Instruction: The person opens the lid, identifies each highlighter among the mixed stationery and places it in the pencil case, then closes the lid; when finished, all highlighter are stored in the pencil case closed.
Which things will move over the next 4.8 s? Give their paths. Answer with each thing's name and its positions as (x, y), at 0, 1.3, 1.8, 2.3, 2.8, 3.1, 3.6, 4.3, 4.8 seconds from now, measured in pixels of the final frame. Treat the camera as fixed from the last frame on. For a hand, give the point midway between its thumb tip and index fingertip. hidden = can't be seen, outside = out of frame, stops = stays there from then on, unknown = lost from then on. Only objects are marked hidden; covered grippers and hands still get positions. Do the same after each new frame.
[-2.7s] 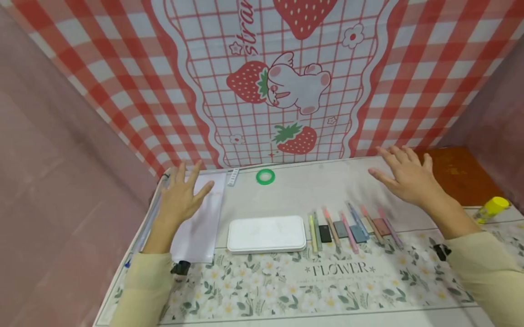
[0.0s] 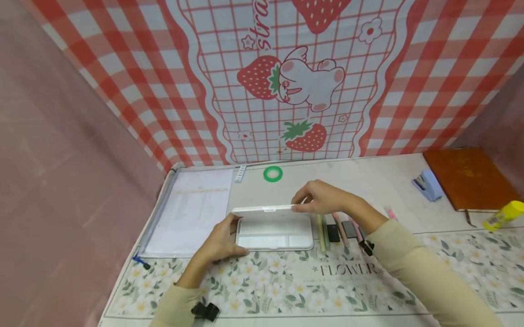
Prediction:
yellow highlighter: (321, 233) (321, 233) (321, 233) (319, 236) (325, 231) (324, 194) (284, 197) (251, 218) (250, 222)
left hand: (246, 230) (239, 221) stops
right hand: (291, 209) (298, 180) (313, 198) (318, 217) (319, 215) (317, 193) (280, 196) (248, 216) (250, 226)

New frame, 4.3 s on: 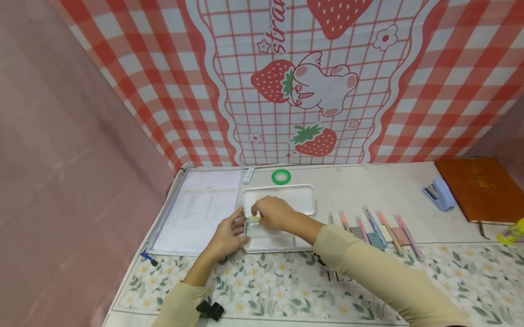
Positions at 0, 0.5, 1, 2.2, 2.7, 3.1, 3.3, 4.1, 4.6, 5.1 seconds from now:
yellow highlighter: (259, 220) (258, 224) (257, 228) (268, 228) stops
gray-green highlighter: (331, 221) (331, 221) (331, 221) (331, 221) (337, 240) (342, 231) (346, 212) (275, 198) (258, 217) (254, 231)
right hand: (256, 217) (257, 227) (255, 225) (330, 212) (331, 219) (328, 203) (330, 190) (270, 196) (254, 215) (255, 229)

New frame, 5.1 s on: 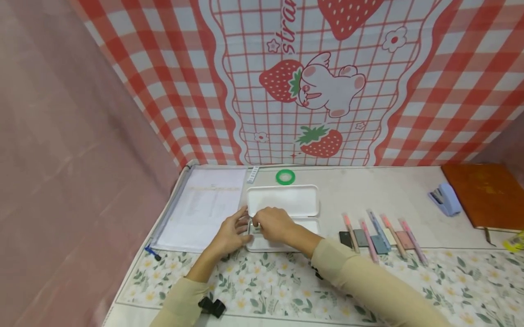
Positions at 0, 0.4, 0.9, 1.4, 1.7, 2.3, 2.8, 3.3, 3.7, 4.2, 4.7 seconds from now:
gray-green highlighter: (259, 228) (263, 228) (270, 227) stops
orange highlighter: (351, 233) (351, 233) (351, 233) (351, 233) (351, 233) (355, 239) (356, 227) (354, 197) (307, 195) (271, 204) (260, 223)
right hand: (259, 228) (259, 229) (264, 218) (329, 202) (349, 202) (345, 217) (344, 208) (345, 192) (298, 194) (264, 204) (254, 225)

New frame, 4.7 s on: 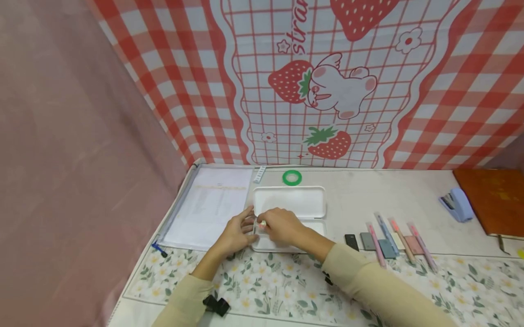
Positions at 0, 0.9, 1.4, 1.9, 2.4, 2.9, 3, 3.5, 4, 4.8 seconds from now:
orange highlighter: (267, 224) (264, 230) (274, 233) stops
pink highlighter: (376, 243) (376, 243) (376, 243) (376, 243) (376, 243) (381, 250) (381, 245) (380, 201) (316, 198) (263, 221)
right hand: (261, 226) (263, 229) (277, 219) (354, 207) (371, 228) (370, 225) (369, 220) (369, 200) (307, 198) (259, 221)

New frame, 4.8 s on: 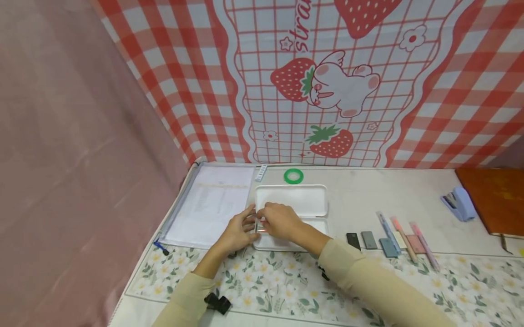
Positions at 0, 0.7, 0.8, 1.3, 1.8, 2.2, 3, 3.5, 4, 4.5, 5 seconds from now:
pink highlighter: (265, 220) (264, 221) (264, 221) (280, 222) stops
blue highlighter: (389, 233) (389, 233) (389, 233) (389, 233) (389, 233) (389, 233) (390, 232) (396, 201) (350, 191) (290, 203) (270, 222)
right hand: (261, 220) (263, 220) (262, 220) (289, 208) (372, 195) (388, 209) (380, 217) (385, 197) (340, 190) (287, 203) (267, 220)

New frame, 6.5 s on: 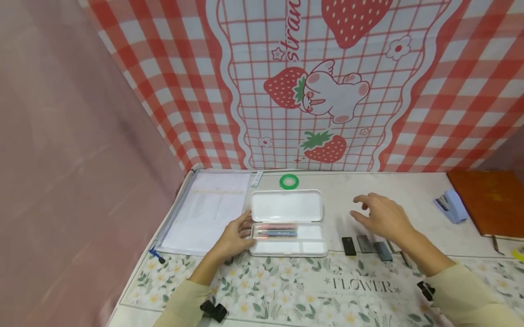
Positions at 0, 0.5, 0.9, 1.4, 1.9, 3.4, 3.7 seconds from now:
peach highlighter: (399, 243) (399, 243) (399, 243) (401, 245) (395, 209) (277, 231) (277, 232)
right hand: (352, 208) (389, 216) (392, 228) (390, 229) (385, 208) (285, 234) (285, 235)

